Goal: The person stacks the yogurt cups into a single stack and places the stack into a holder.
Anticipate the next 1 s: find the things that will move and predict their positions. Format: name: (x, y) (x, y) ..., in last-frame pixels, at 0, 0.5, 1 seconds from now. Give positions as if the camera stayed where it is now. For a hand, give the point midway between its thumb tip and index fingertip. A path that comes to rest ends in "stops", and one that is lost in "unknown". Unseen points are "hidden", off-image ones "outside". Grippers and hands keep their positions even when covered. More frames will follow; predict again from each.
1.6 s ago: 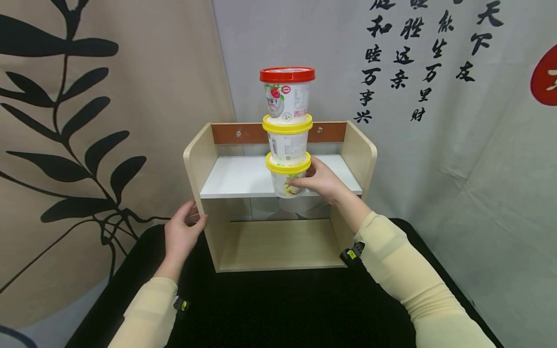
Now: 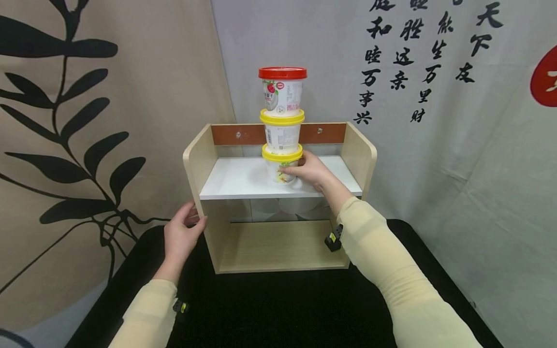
right hand: (278, 161) (279, 160) (292, 163)

